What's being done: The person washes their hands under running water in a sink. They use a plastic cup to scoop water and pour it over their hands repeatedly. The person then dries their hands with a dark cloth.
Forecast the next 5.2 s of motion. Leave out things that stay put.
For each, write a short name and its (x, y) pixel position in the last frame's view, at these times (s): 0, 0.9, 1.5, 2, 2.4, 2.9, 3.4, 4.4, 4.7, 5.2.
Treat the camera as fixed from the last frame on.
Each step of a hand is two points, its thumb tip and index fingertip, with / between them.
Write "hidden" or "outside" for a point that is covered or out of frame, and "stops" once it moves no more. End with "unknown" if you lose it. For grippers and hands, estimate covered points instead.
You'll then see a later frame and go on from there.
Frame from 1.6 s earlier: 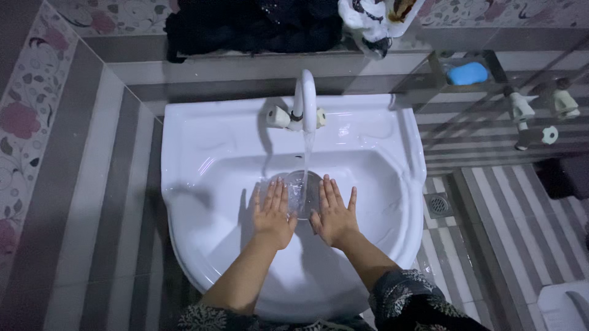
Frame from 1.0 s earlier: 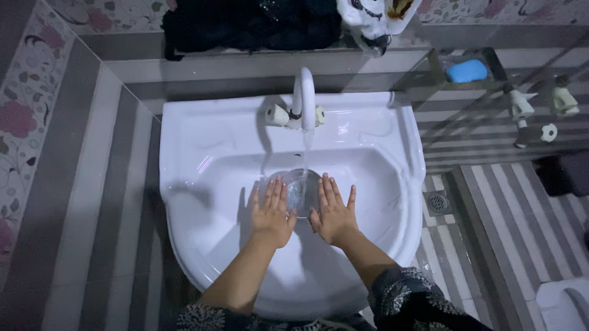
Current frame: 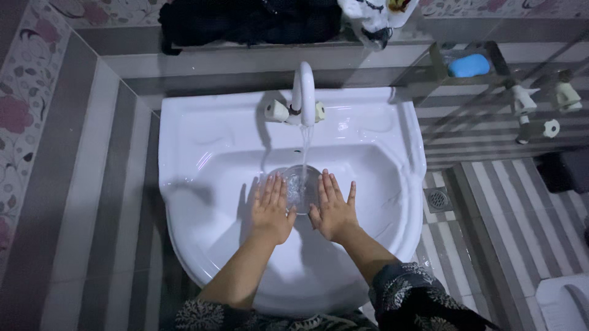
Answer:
left hand: (294, 208)/(282, 180) (294, 208)/(283, 182) (298, 191)/(282, 163) (295, 174)/(283, 142) (303, 192)/(294, 162) (281, 175)/(292, 175) (268, 174)/(289, 158) (323, 135)/(344, 129) (334, 127)/(355, 120) (287, 160)/(303, 147)
right hand: (312, 207)/(323, 177) (312, 210)/(322, 177) (311, 192)/(315, 155) (308, 178)/(312, 146) (309, 190)/(317, 153) (319, 168)/(302, 172) (329, 166)/(307, 156) (381, 131)/(363, 125) (396, 125)/(376, 120) (345, 151)/(322, 143)

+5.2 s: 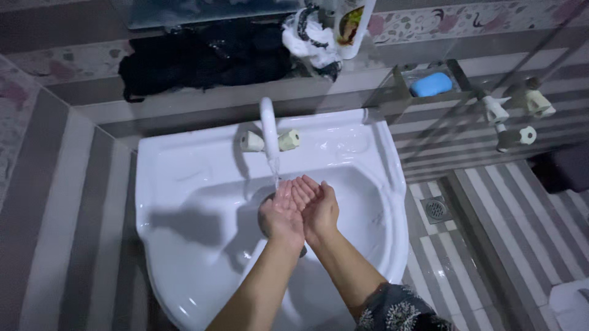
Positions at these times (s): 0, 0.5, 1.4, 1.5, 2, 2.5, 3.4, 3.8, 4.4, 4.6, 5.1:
left hand: (269, 198)/(285, 182) (254, 206)/(271, 186) (246, 192)/(266, 172) (246, 199)/(265, 177) (244, 199)/(263, 176) (242, 162)/(261, 150) (277, 194)/(261, 161) (261, 193)/(254, 156) (263, 184)/(251, 145) (262, 186)/(251, 147) (261, 200)/(250, 165)
right hand: (325, 184)/(302, 177) (308, 191)/(288, 183) (304, 174)/(283, 167) (304, 180)/(285, 172) (301, 183)/(281, 172) (299, 150)/(282, 148) (282, 196)/(283, 166) (299, 178)/(282, 148) (292, 152)/(287, 132) (289, 147)/(288, 133) (295, 145)/(302, 139)

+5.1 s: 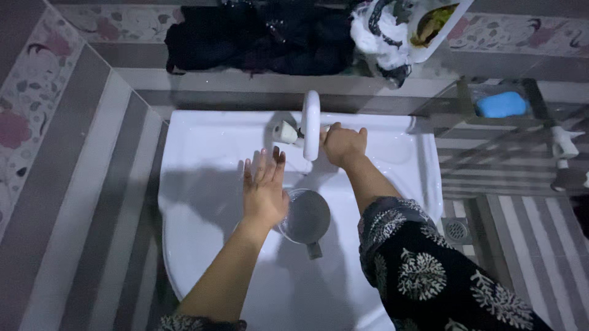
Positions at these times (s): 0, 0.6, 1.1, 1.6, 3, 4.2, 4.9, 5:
translucent plastic mug: (305, 216) (305, 216) (305, 217) (319, 220) (251, 173) (224, 197) (198, 223) (212, 228)
left hand: (283, 192)/(279, 154) (286, 224)/(284, 190) (285, 230)/(281, 195) (276, 215)/(267, 190) (235, 210)/(226, 177) (189, 226)/(173, 195) (182, 248)/(164, 219) (184, 250)/(169, 222)
right hand: (328, 140)/(336, 134) (329, 198)/(344, 196) (318, 234)/(310, 246) (342, 214)/(336, 227) (272, 158)/(278, 174) (248, 176)/(255, 190) (214, 206)/(235, 210) (238, 206)/(246, 215)

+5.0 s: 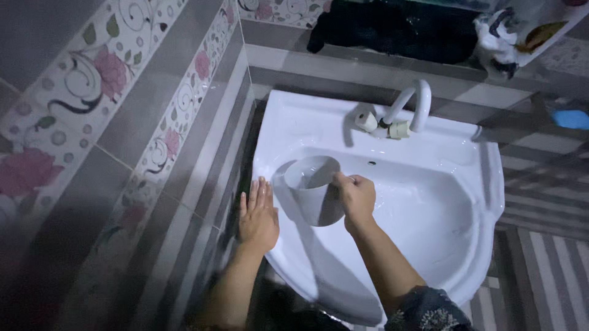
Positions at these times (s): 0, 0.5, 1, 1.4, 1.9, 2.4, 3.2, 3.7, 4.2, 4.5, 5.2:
translucent plastic mug: (315, 189) (336, 211) (325, 221) (356, 234) (335, 259) (378, 247) (384, 280) outside outside outside outside
left hand: (275, 210)/(267, 184) (283, 230)/(271, 204) (289, 244)/(275, 221) (292, 251)/(274, 226) (300, 266)/(282, 237) (306, 268)/(285, 242) (321, 290)/(305, 260) outside/(314, 289) outside/(320, 287) outside/(322, 288) outside/(342, 300)
right hand: (338, 175)/(338, 186) (345, 201)/(355, 210) (341, 201)/(348, 216) (368, 218)/(376, 233) (339, 242)/(349, 244) (391, 225)/(398, 242) (409, 257)/(412, 281) (453, 324)/(449, 329) outside outside outside

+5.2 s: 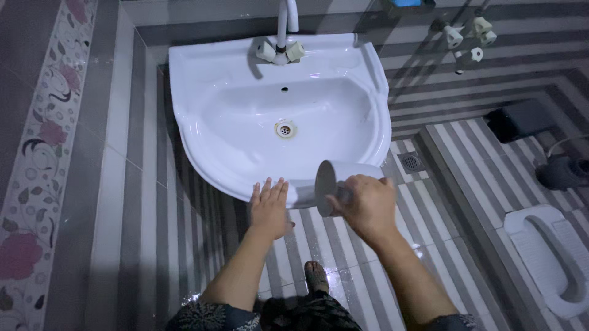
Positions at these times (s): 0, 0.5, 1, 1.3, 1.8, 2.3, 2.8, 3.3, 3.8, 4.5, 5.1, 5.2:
translucent plastic mug: (342, 187) (346, 174) (301, 169) (257, 152) (256, 118) (280, 106) (286, 104) stops
left hand: (292, 227)/(284, 181) (292, 228)/(286, 185) (267, 217)/(266, 178) (256, 208)/(240, 172) (256, 178)/(229, 155) (276, 136)/(252, 109) (278, 126)/(260, 100) (276, 102)/(258, 79) (276, 91)/(259, 66) (277, 96)/(257, 74) (260, 96)/(256, 72) (261, 93)/(257, 69)
right hand: (329, 199)/(346, 193) (359, 164)/(372, 170) (290, 192)/(297, 185) (253, 190)/(256, 179) (261, 158)/(262, 148) (298, 111)/(308, 118) (303, 112)/(305, 121) (295, 61)/(297, 45) (295, 58)/(291, 51) (293, 52)/(294, 43) (298, 52)/(292, 44) (301, 47)/(290, 41)

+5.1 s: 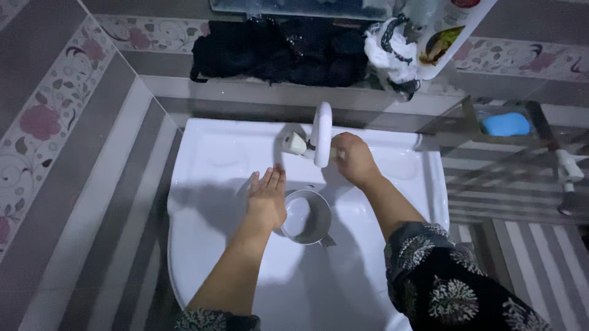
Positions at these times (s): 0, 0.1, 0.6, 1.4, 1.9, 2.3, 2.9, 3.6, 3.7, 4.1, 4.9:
translucent plastic mug: (306, 217) (306, 217) (306, 217) (307, 232) (306, 241) stops
left hand: (276, 202)/(279, 169) (277, 200)/(281, 167) (285, 200)/(279, 167) (284, 241)/(277, 222) (294, 252)/(283, 223) (295, 259)/(285, 220) (281, 254)/(274, 217) (300, 260)/(309, 220) (300, 273)/(312, 231) (288, 322)/(300, 280) outside/(280, 295)
right hand: (337, 157)/(331, 146) (341, 154)/(329, 145) (330, 146)/(340, 149) (335, 235)/(336, 238) (334, 243)/(339, 217) (307, 253)/(301, 213) (299, 211)/(292, 187) (317, 260)/(313, 226) (322, 268)/(315, 237) (296, 320)/(304, 280) outside/(300, 306)

